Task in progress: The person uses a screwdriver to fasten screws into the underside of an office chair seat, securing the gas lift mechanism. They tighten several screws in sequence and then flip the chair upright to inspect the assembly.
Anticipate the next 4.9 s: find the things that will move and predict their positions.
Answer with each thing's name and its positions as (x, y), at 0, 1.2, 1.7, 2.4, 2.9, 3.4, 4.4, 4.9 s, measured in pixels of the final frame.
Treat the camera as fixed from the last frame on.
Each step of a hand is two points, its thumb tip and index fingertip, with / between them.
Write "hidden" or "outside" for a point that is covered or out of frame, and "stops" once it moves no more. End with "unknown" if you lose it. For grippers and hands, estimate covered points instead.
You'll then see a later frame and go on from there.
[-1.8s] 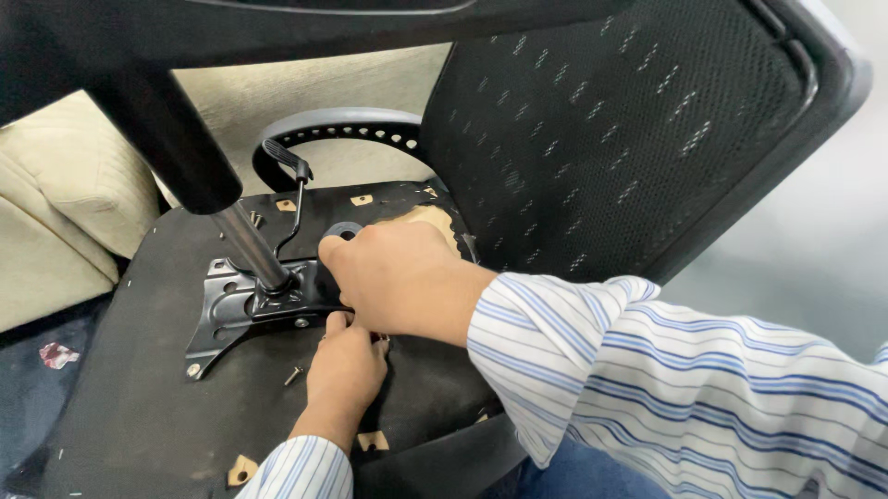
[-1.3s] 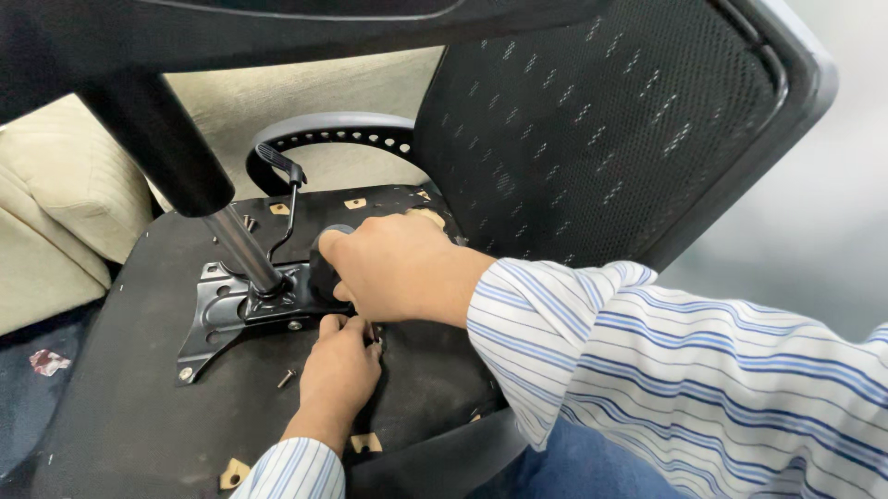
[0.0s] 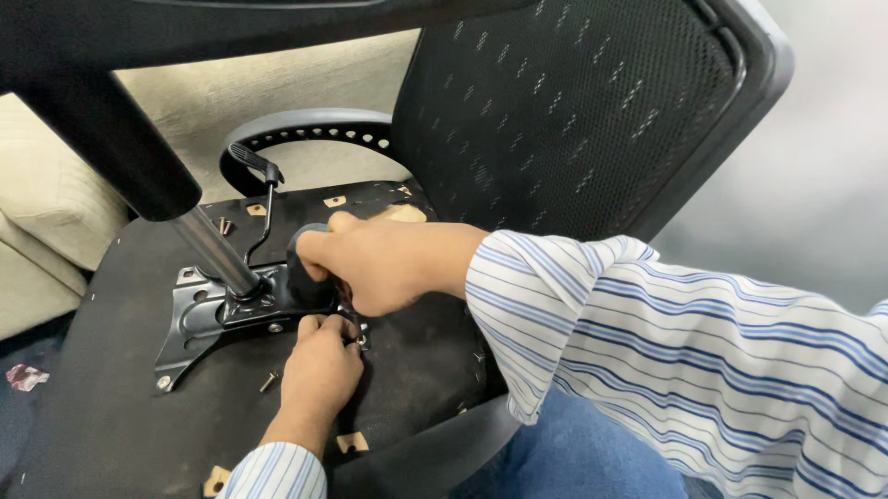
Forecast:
black office chair: (402, 335) (402, 335) (402, 335) (402, 335) (402, 335) (413, 345) (344, 318) (316, 284)
red and black screwdriver: (346, 302) (360, 311) (378, 327) (407, 353) (477, 433) (488, 470) (511, 444) (572, 295)
left hand: (354, 346)/(352, 334) (358, 348)/(353, 339) (301, 330)/(296, 318) (310, 332)/(313, 334) (263, 402)/(251, 398) (277, 439)/(273, 436) (135, 427)/(139, 426) (34, 448)/(34, 447)
right hand: (348, 306)/(322, 271) (357, 283)/(348, 255) (365, 270)/(350, 220) (418, 289)/(429, 291) (455, 314)/(468, 307) (433, 367)/(442, 359) (381, 421)/(392, 383) (528, 239)/(560, 191)

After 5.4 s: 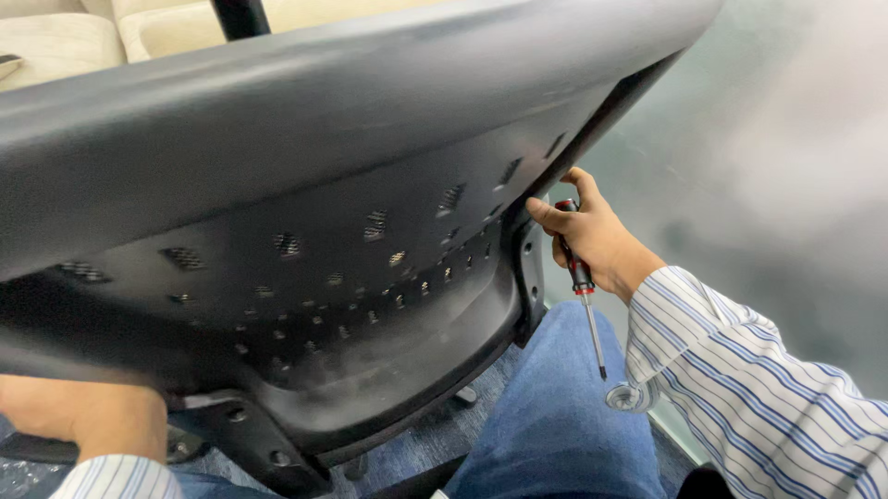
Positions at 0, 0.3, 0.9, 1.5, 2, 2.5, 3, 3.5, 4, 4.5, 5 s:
black office chair: (333, 249) (314, 235) (318, 245) (297, 260) (305, 238) (305, 240) (304, 263) stops
red and black screwdriver: (581, 281) (581, 284) (595, 325) (513, 408) (344, 400) (471, 442) (487, 438) (495, 426) (492, 426) (494, 427) (501, 325)
small metal screw: hidden hidden hidden hidden hidden (316, 278) (324, 289) (333, 295) stops
left hand: (50, 293)/(39, 294) (80, 364)/(79, 363) (124, 335)/(115, 334) (109, 384)/(111, 387) (197, 359)/(192, 361) (317, 282)/(311, 271) (321, 293)/(315, 285) (329, 297)/(327, 292) (329, 296)/(328, 289) (343, 313)/(334, 291) (331, 296)/(329, 286)
right hand: (530, 204)/(551, 176) (520, 210)/(541, 182) (520, 252)/(540, 233) (402, 396)/(399, 347) (324, 448)/(335, 404) (329, 449)/(337, 423) (377, 403)/(365, 406) (381, 394)/(370, 402) (386, 393)/(372, 402) (383, 396)/(375, 407) (441, 241)/(455, 261)

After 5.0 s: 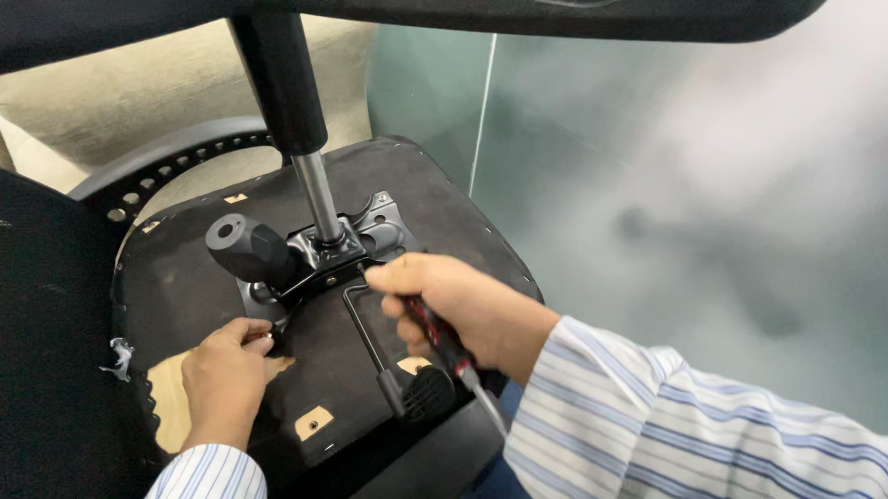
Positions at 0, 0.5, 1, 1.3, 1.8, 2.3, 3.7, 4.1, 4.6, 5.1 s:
red and black screwdriver: (455, 358) (450, 295) (354, 267) (291, 269) (261, 290) (227, 305) (214, 284) (229, 322) (211, 320) (224, 286)
left hand: (269, 343)/(265, 331) (256, 342)/(254, 334) (272, 345)/(258, 334) (267, 344)/(262, 340) (264, 344)/(259, 338) (267, 349)/(260, 335) (271, 365)/(248, 330) (272, 364)/(261, 337) (278, 365)/(261, 335) (280, 363)/(265, 331)
right hand: (375, 273)/(395, 293) (379, 252)/(388, 243) (344, 208)/(352, 174) (295, 220)/(311, 193) (253, 256)/(263, 227) (203, 297)/(189, 266) (213, 287)/(189, 248) (195, 304)/(198, 270) (178, 298)/(156, 265) (217, 276)/(194, 250)

